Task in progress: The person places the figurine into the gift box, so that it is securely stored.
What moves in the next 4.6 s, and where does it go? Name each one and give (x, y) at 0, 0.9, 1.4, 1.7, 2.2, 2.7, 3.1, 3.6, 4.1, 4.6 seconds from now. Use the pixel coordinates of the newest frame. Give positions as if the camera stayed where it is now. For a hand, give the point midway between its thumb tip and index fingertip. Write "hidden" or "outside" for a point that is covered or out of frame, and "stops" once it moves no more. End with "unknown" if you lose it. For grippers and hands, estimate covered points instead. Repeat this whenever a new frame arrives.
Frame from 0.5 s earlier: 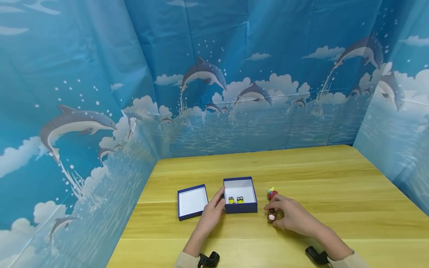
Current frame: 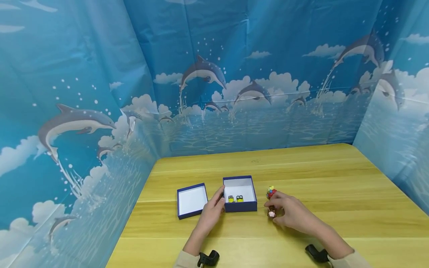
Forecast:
small brown figurine: (271, 211) (272, 210) (272, 210) (271, 209) (270, 205) (267, 199) (262, 196) (257, 191) (251, 187) (247, 189)
right hand: (276, 214) (275, 211) (274, 209) (272, 208) (273, 206) (269, 199) (264, 195) (259, 192) (253, 189) (249, 190)

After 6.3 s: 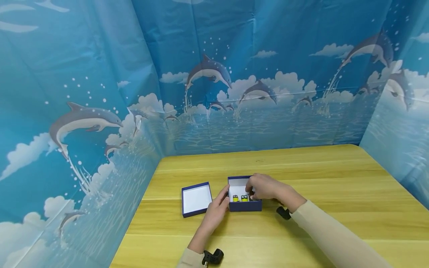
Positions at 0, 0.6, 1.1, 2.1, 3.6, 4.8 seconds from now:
right hand: (255, 198) (257, 198) (256, 199) (256, 199) (266, 185) (282, 194)

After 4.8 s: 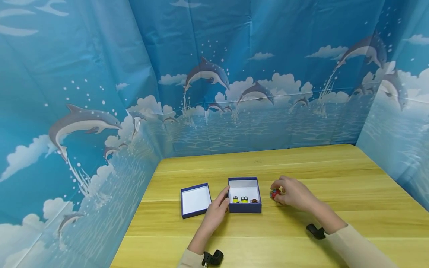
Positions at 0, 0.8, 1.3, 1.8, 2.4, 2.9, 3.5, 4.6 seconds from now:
red and yellow multicolored figurine: (276, 194) (278, 193) (278, 193) (279, 193) (279, 193) (279, 189) (275, 184) (259, 182)
right hand: (280, 194) (283, 195) (284, 195) (285, 194) (284, 193) (284, 191) (280, 184) (264, 182)

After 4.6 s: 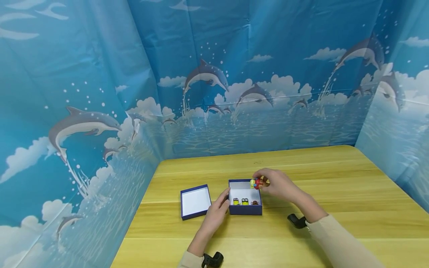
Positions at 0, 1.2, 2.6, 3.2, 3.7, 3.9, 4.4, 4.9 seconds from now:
red and yellow multicolored figurine: (259, 183) (246, 186) (247, 193) stops
right hand: (264, 183) (250, 186) (252, 191) (248, 192) (248, 193) (248, 192) (248, 192) (250, 189)

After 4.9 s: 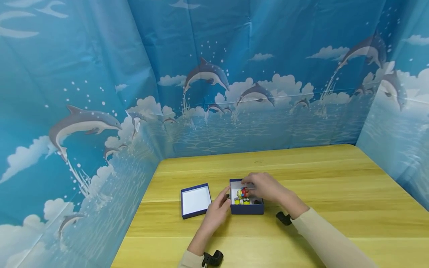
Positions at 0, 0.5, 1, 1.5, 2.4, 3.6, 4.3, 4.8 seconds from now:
blue gift box lid with white lining: (196, 201) (196, 201) (196, 201) (196, 201) (197, 201) (196, 198) (194, 194) (194, 189)
left hand: (235, 192) (229, 187) (215, 183) (203, 185) (189, 191) (189, 200) (186, 197) (186, 194)
right hand: (251, 188) (250, 182) (240, 180) (225, 185) (208, 192) (214, 194) (214, 190) (215, 185)

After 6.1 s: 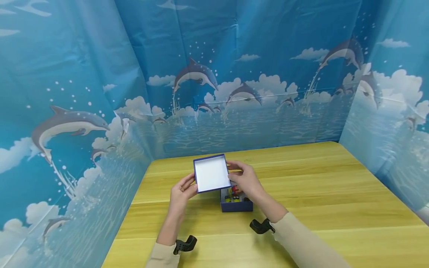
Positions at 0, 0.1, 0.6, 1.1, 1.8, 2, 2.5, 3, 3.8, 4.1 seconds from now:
blue gift box lid with white lining: (212, 173) (215, 173) (226, 170) (230, 167) (233, 164) (233, 163) (233, 161) (232, 162) (231, 166) (231, 170)
left hand: (202, 179) (205, 178) (217, 174) (222, 170) (224, 166) (224, 166) (225, 164) (224, 165) (222, 166) (223, 169)
right hand: (233, 169) (236, 168) (248, 166) (254, 163) (255, 160) (255, 159) (254, 157) (253, 158) (253, 163) (253, 167)

